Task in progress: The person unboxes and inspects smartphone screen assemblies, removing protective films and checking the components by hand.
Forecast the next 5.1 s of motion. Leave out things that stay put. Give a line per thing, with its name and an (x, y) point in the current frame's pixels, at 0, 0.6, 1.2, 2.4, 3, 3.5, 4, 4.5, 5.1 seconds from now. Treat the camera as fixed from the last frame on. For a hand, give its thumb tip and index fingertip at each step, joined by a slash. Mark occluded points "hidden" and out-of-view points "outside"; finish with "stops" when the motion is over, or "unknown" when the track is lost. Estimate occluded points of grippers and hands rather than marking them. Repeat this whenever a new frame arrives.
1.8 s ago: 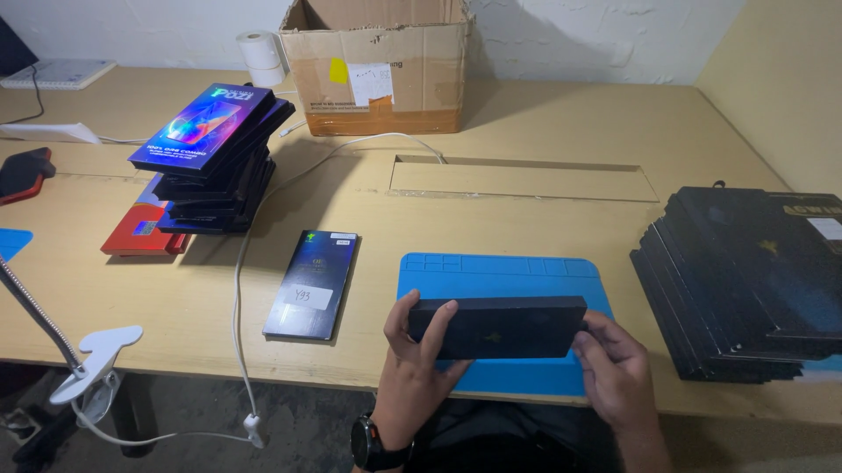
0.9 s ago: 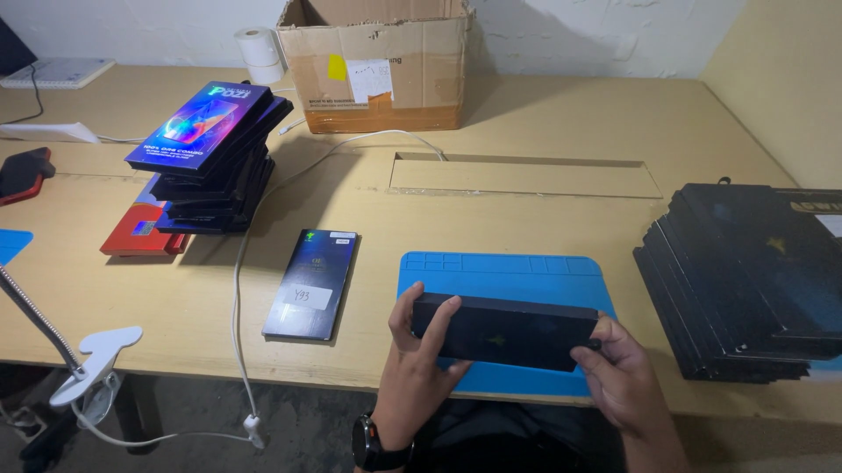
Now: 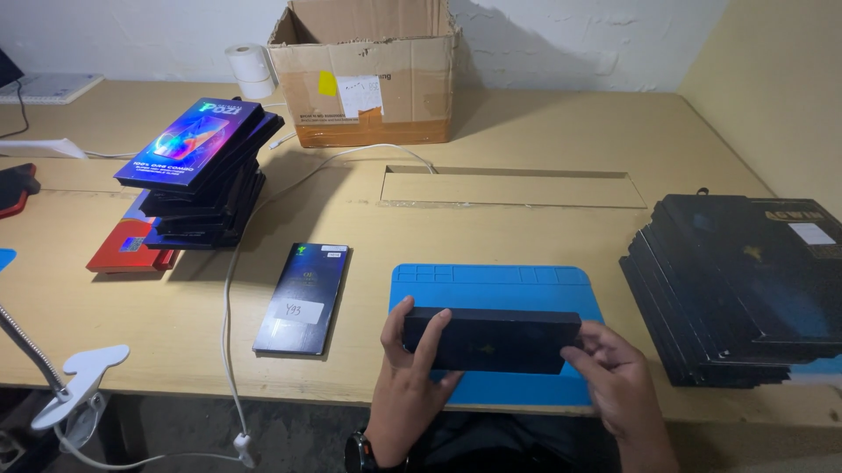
dark blue holographic box sleeve: (492, 342) (500, 347) (501, 364) (493, 334) (487, 344) (486, 340) (487, 339) (480, 354) (435, 399)
left hand: (458, 364)/(446, 316) (475, 388)/(443, 307) (437, 372)/(445, 324) (419, 342)/(419, 333) (421, 342)/(424, 322) (416, 341)/(421, 328) (400, 334)/(408, 333) (378, 408)/(406, 319) outside/(393, 403)
right hand: (565, 351)/(563, 324) (584, 351)/(583, 308) (598, 385)/(589, 362) (589, 330)/(571, 325) (560, 352)/(552, 327) (568, 345)/(563, 335) (579, 341)/(566, 316) (568, 345)/(552, 323) (565, 358)/(547, 339)

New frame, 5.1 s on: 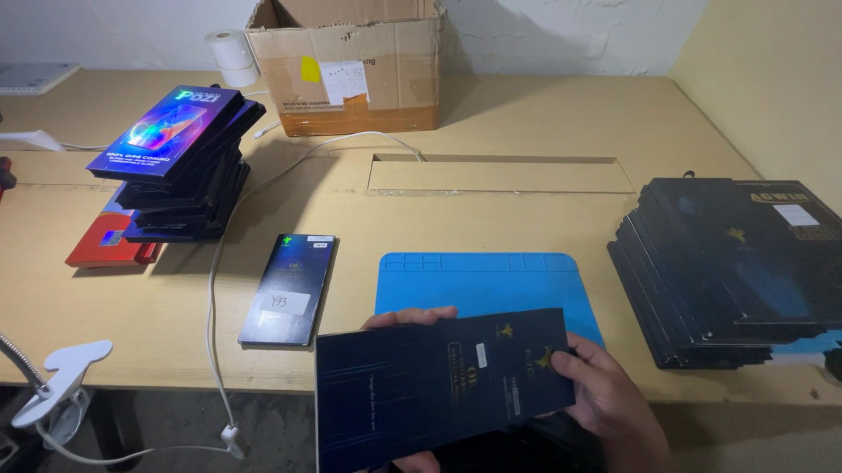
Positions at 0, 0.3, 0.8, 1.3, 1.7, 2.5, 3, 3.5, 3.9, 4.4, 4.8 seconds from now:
dark blue holographic box sleeve: (428, 392) (386, 388) (290, 360) (313, 340) (359, 289) (355, 297) (347, 298) stops
dark flip-open inner box with gold logo: (542, 361) (539, 356) (551, 325) (552, 321) (548, 327) (541, 335) (529, 355) (519, 333) (496, 311) (498, 319) (499, 309)
left hand: (411, 472)/(387, 396) outside/(352, 431) (354, 413)/(309, 371) (353, 400)/(213, 353) (380, 370)/(358, 341) (390, 362)/(375, 338) (488, 448)/(509, 377) (473, 359)/(463, 307) (458, 341)/(479, 322) (461, 341)/(447, 378) (462, 353)/(446, 296)
right hand: (557, 350)/(539, 330) (570, 347)/(557, 328) (616, 336)/(610, 322) (617, 335)/(614, 317) (613, 338)/(612, 317) (607, 343)/(606, 321) (590, 315)/(583, 289) (579, 290)/(576, 261) (520, 340)/(528, 292) (523, 351)/(535, 301) (525, 331)/(536, 293)

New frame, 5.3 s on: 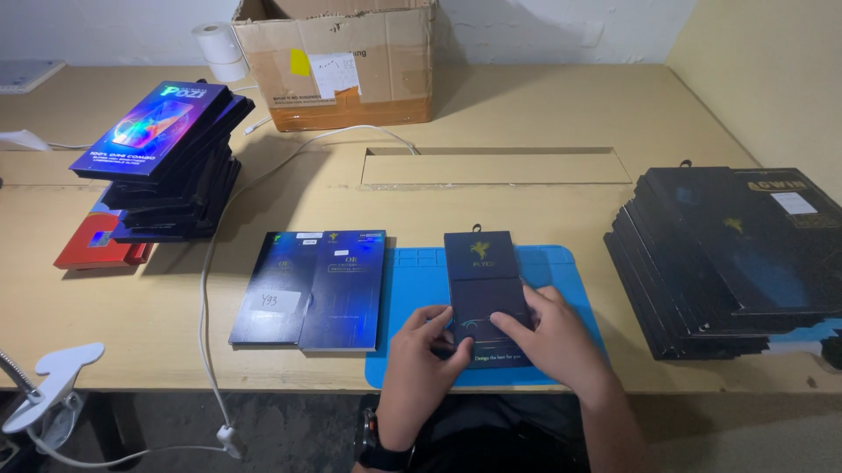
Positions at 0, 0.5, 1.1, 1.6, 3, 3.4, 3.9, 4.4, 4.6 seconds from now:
black foam insert with F cutout: hidden (487, 311) (487, 311) (487, 311) (560, 285) (574, 302) stops
left hand: (469, 340)/(455, 306) (463, 354)/(467, 340) (477, 379)/(487, 361) (484, 381)/(476, 360) (479, 378)/(480, 334) (485, 377)/(476, 334) (486, 361)/(477, 316) stops
right hand: (494, 312)/(511, 292) (541, 349)/(539, 354) (535, 386)/(502, 400) (522, 368)/(506, 359) (600, 360)/(597, 352) (606, 360)/(601, 376) (491, 283)/(477, 270) (510, 235)/(494, 242) (504, 241)/(492, 247)

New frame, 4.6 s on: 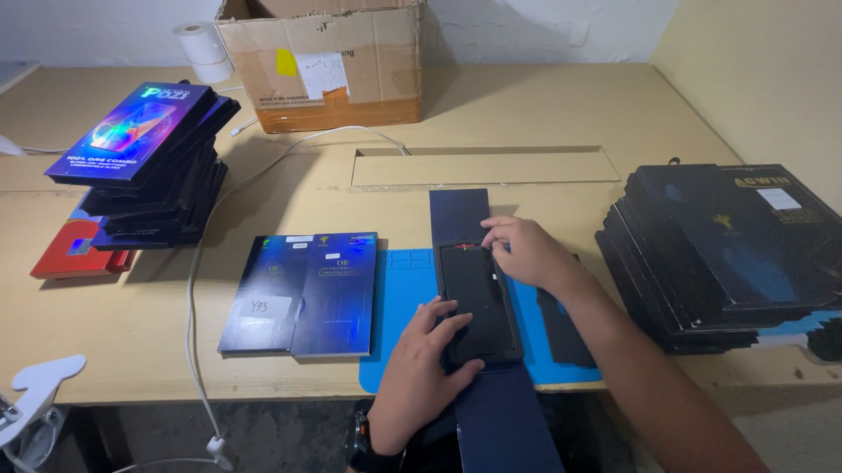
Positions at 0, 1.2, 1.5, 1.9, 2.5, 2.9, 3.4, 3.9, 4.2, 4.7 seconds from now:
dark flip-open inner box with gold logo: (478, 305) (490, 283) stops
black smartphone screen assembly: (475, 297) (493, 271) (486, 279) (475, 277) (477, 286) (490, 300) (492, 289) (495, 293) (495, 295) (506, 305)
clear protective film with red tab: hidden (479, 273) (475, 279) (469, 297) (496, 339) (512, 351) (507, 348) (503, 350) (502, 351) (510, 323)
left hand: (483, 364)/(471, 317) (461, 345)/(459, 316) (451, 341)/(451, 319) (461, 350)/(451, 313) (457, 363)/(455, 328) (453, 364)/(456, 317) (434, 333)/(418, 281) (432, 324)/(417, 277) (431, 323)/(417, 276) (441, 331)/(429, 280)
right hand: (497, 243)/(484, 249) (521, 217)/(517, 214) (516, 226)/(511, 222) (490, 277)/(492, 283) (586, 339)/(578, 343) (597, 331)/(594, 337) (583, 336)/(576, 343) (578, 348)/(573, 350) (580, 351)/(574, 351) (594, 326)/(590, 317)

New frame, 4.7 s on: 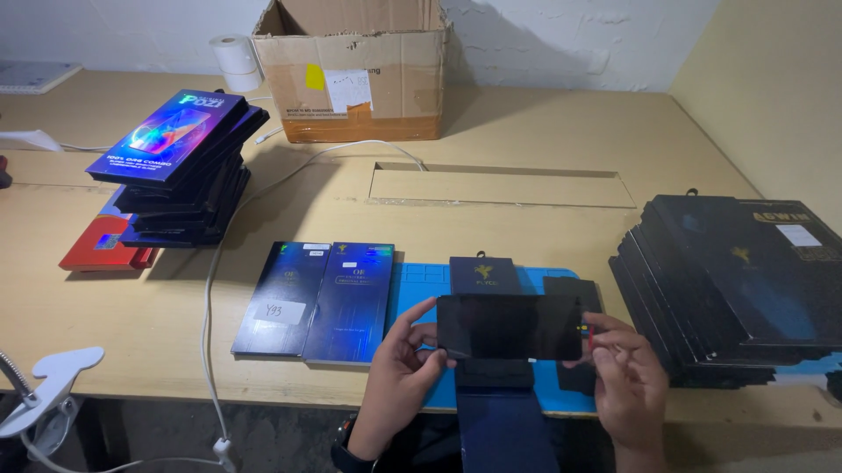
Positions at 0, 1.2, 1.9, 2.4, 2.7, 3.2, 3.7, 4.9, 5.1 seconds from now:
black smartphone screen assembly: (509, 327) (492, 356) (498, 360) (503, 363) stops
clear protective film with red tab: (513, 344) (495, 359) (525, 367) (520, 376) (514, 374) (513, 360) stops
left hand: (444, 348)/(435, 297) (427, 361)/(444, 345) (437, 347)/(459, 334) (435, 339)/(460, 338) (439, 342)/(458, 357) (440, 342)/(465, 343) (440, 341)/(465, 348) (441, 342)/(455, 356) (442, 342)/(456, 357)
right hand: (597, 352)/(593, 343) (573, 365)/(565, 358) (578, 360)/(571, 363) (584, 355)/(576, 356) (589, 354)/(579, 354) (594, 354)/(585, 356) (593, 361)/(586, 365) (593, 357)/(581, 360) (592, 356)/(580, 361)

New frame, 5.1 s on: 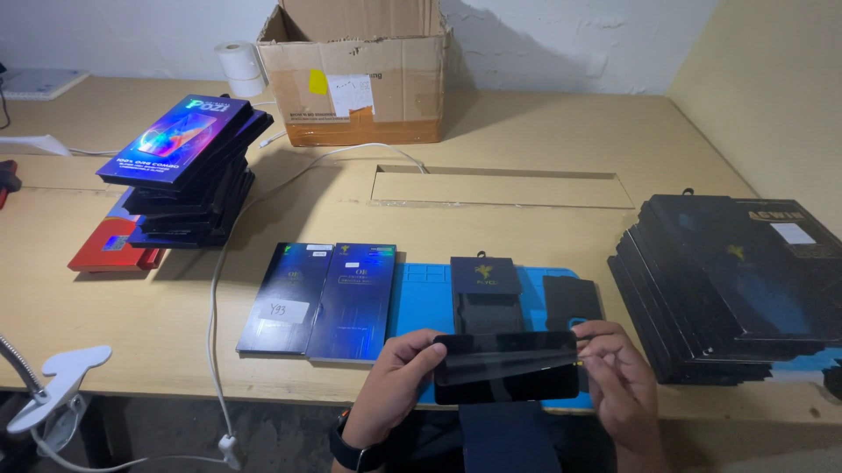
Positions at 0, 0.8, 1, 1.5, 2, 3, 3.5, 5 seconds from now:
black smartphone screen assembly: (507, 368) (505, 367) (506, 368) (506, 374) (509, 360) (503, 327) (504, 327) (520, 350)
clear protective film with red tab: (509, 363) (509, 357) (508, 358) (512, 364) (514, 354) (506, 326) (506, 325) (521, 349)
left hand: (443, 343)/(457, 358) (443, 340)/(453, 360) (443, 341)/(456, 358) (447, 343)/(451, 369) (443, 337)/(460, 350) (456, 351)/(462, 342) (457, 349)/(465, 339) (463, 362)/(468, 348)
right hand: (593, 357)/(581, 362) (591, 358)/(582, 359) (591, 357)/(582, 358) (595, 357)/(584, 357) (595, 353)/(589, 354) (538, 376)/(531, 322) (547, 362)/(544, 310) (578, 354)/(565, 336)

